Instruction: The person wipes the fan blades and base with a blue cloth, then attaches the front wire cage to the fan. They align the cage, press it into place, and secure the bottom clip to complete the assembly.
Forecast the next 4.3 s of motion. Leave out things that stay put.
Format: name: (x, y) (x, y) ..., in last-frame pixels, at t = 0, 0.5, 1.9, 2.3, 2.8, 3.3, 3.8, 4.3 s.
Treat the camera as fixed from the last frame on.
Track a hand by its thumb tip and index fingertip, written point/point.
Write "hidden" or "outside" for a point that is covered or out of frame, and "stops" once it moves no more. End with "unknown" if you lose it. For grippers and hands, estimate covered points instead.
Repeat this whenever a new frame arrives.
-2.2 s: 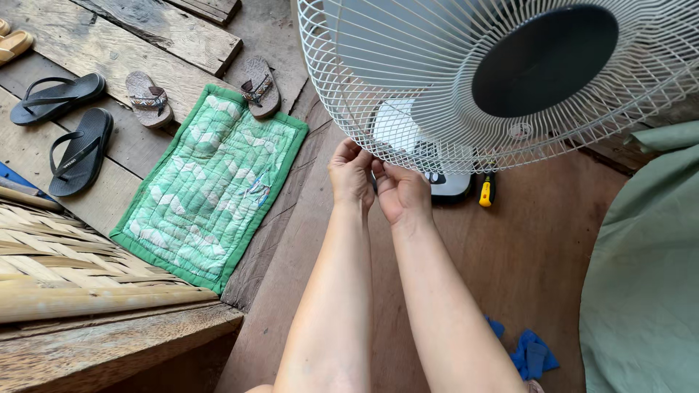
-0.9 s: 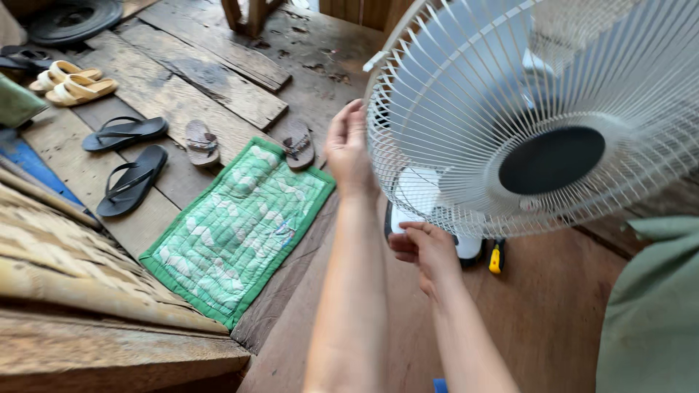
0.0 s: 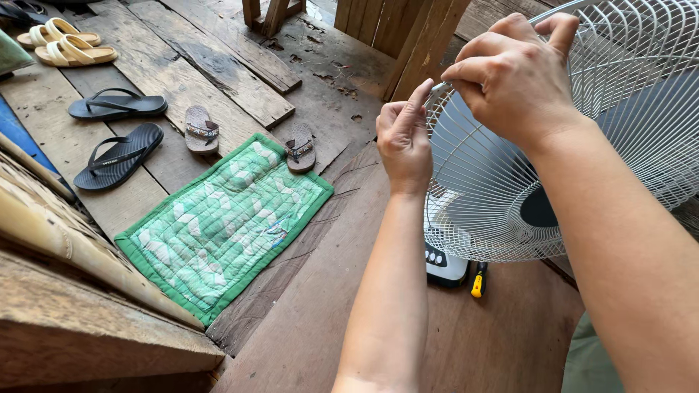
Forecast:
white electric fan with wire cage: (552, 180) (543, 187) (541, 185) (547, 182) (548, 191) (535, 187) (550, 185) (550, 182)
left hand: (420, 113)/(428, 82) (416, 113)/(432, 83) (427, 101)/(428, 96) (434, 99)/(432, 102) (436, 81)/(432, 102) (422, 83)/(424, 101) (424, 89)/(429, 112) (425, 113)/(428, 106)
right hand: (465, 81)/(461, 88) (464, 76)/(465, 81) (465, 77)/(470, 83) (494, 69)/(504, 47) (494, 66)/(503, 43) (489, 66)/(495, 53) (485, 68)/(499, 47) (487, 67)/(501, 55)

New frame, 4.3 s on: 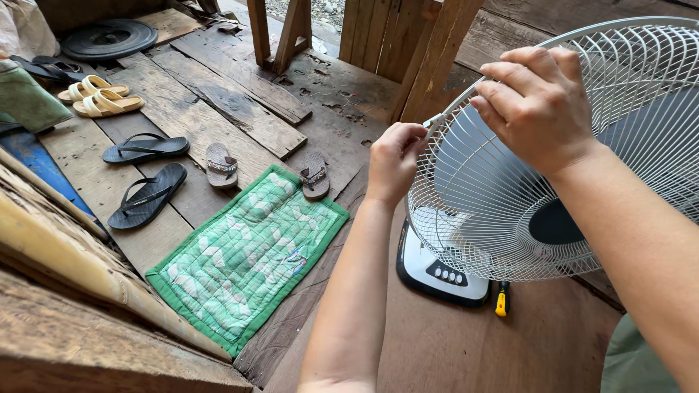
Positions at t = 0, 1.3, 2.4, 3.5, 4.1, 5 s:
white electric fan with wire cage: (544, 196) (539, 197) (535, 208) (531, 206) (536, 205) (538, 204)
left hand: (423, 140)/(425, 133) (431, 129)/(437, 120) (422, 124)/(433, 125) (432, 126)/(432, 152) (425, 131)/(438, 142) (432, 133)/(449, 143)
right hand: (473, 99)/(485, 88) (471, 103)/(469, 95) (483, 95)/(477, 101) (495, 92)/(487, 98) (476, 105)/(480, 100) (486, 89)/(487, 89)

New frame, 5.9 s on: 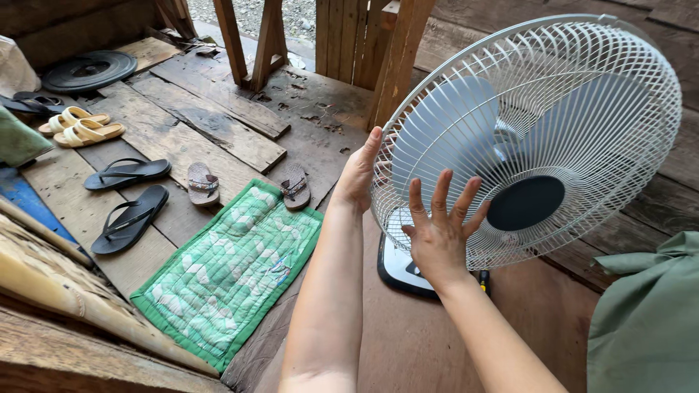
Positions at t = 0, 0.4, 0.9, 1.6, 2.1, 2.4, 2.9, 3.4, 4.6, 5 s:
white electric fan with wire cage: (524, 180) (527, 180) (520, 196) (520, 196) (520, 196) (520, 196) (523, 198) (509, 193) (502, 195) (506, 186)
left hand: (374, 130)/(400, 139) (377, 130)/(401, 139) (432, 162)/(407, 126) (500, 283)/(521, 260) (390, 278)/(389, 274) (384, 253)/(383, 245) (390, 248)/(389, 241) (384, 246)/(395, 242) (377, 231)/(386, 225) (375, 222)/(383, 221)
right hand: (403, 225)/(411, 183) (408, 223)/(407, 184) (437, 216)/(442, 178) (514, 266)/(542, 255) (416, 280)/(411, 272) (452, 262)/(414, 249) (471, 256)/(418, 253) (459, 253)/(430, 244) (517, 267)/(492, 263) (516, 267)/(492, 254)

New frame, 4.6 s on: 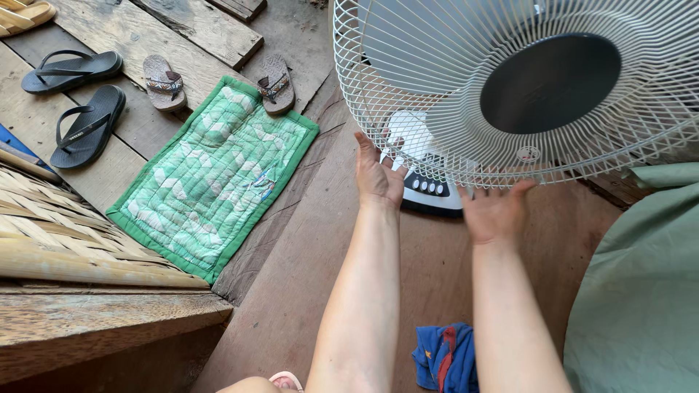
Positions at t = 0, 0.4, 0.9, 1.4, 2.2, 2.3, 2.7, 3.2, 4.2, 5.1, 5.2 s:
white electric fan with wire cage: (541, 82) (551, 65) (566, 3) (559, 11) (573, 12) (574, 13) (543, 23) (561, 7) (546, 20) stops
left hand: (359, 136)/(375, 128) (353, 124)/(371, 122) (351, 109)/(373, 104) (363, 120)/(375, 121) (365, 122)/(375, 126) (365, 121)/(374, 125) (353, 123)/(366, 129) (361, 121)/(372, 121) (354, 128)/(400, 103) (363, 134)/(378, 120) (370, 139)/(372, 128)
right hand: (537, 185)/(505, 176) (535, 187)/(507, 167) (532, 162)/(508, 149) (489, 155)/(453, 143) (489, 155)/(460, 162) (488, 157)/(458, 164) (464, 167)/(463, 154) (479, 151)/(474, 149) (465, 166)/(463, 159) stops

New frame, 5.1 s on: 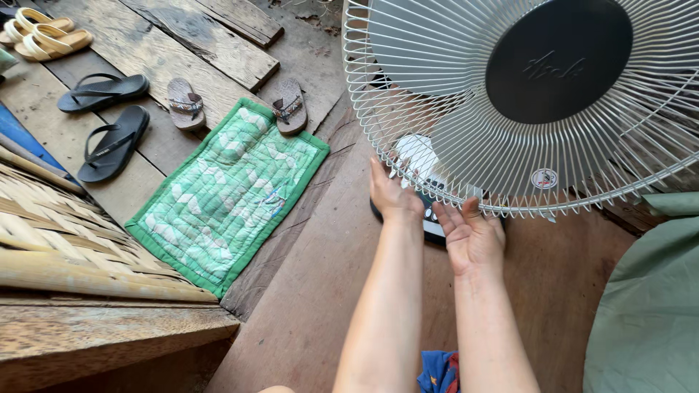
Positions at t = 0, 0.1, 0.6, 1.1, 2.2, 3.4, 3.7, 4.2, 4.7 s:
left hand: (372, 159)/(387, 146) (378, 164)/(380, 154) (422, 141)/(377, 155) (418, 141)/(373, 150) (420, 151)/(386, 157) (376, 153)/(404, 140) (371, 150)/(408, 134) (368, 155)/(423, 126) (373, 153)/(424, 127)
right hand: (471, 198)/(474, 188) (469, 198)/(470, 192) (552, 197)/(532, 184) (551, 189)/(543, 179) (470, 188)/(466, 178) (497, 194)/(476, 183) (493, 195)/(472, 182) stops

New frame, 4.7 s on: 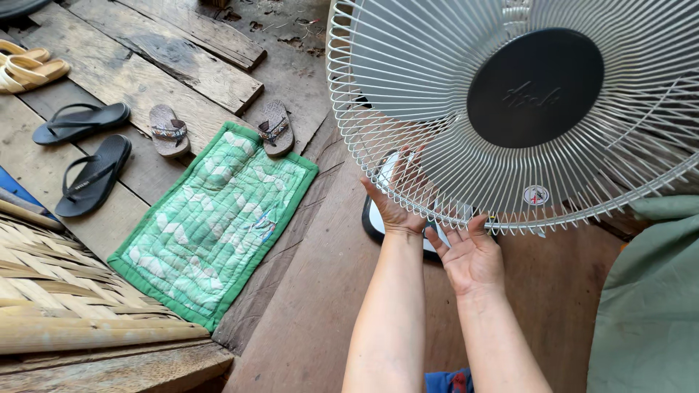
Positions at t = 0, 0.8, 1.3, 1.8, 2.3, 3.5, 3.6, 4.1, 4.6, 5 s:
white electric fan with wire cage: (531, 90) (475, 102) (449, 102) (447, 92) (473, 79) (465, 74) (468, 71) (460, 74) (469, 77) (468, 71)
left hand: (359, 179)/(408, 149) (406, 232)/(418, 224) (384, 254)/(383, 261) (369, 224)/(370, 229) (403, 204)/(402, 198) (455, 223)/(451, 214) (457, 226)/(453, 216) (454, 226)/(450, 218) (455, 222)/(453, 217) (449, 220)/(452, 220)
right hand: (482, 216)/(461, 202) (587, 251)/(579, 230) (605, 224)/(609, 215) (567, 234)/(572, 231) (562, 224)/(568, 223) (541, 226)/(555, 210) (542, 227)/(557, 211) (546, 229)/(551, 208) (546, 221)/(552, 213) (537, 226)/(536, 223)

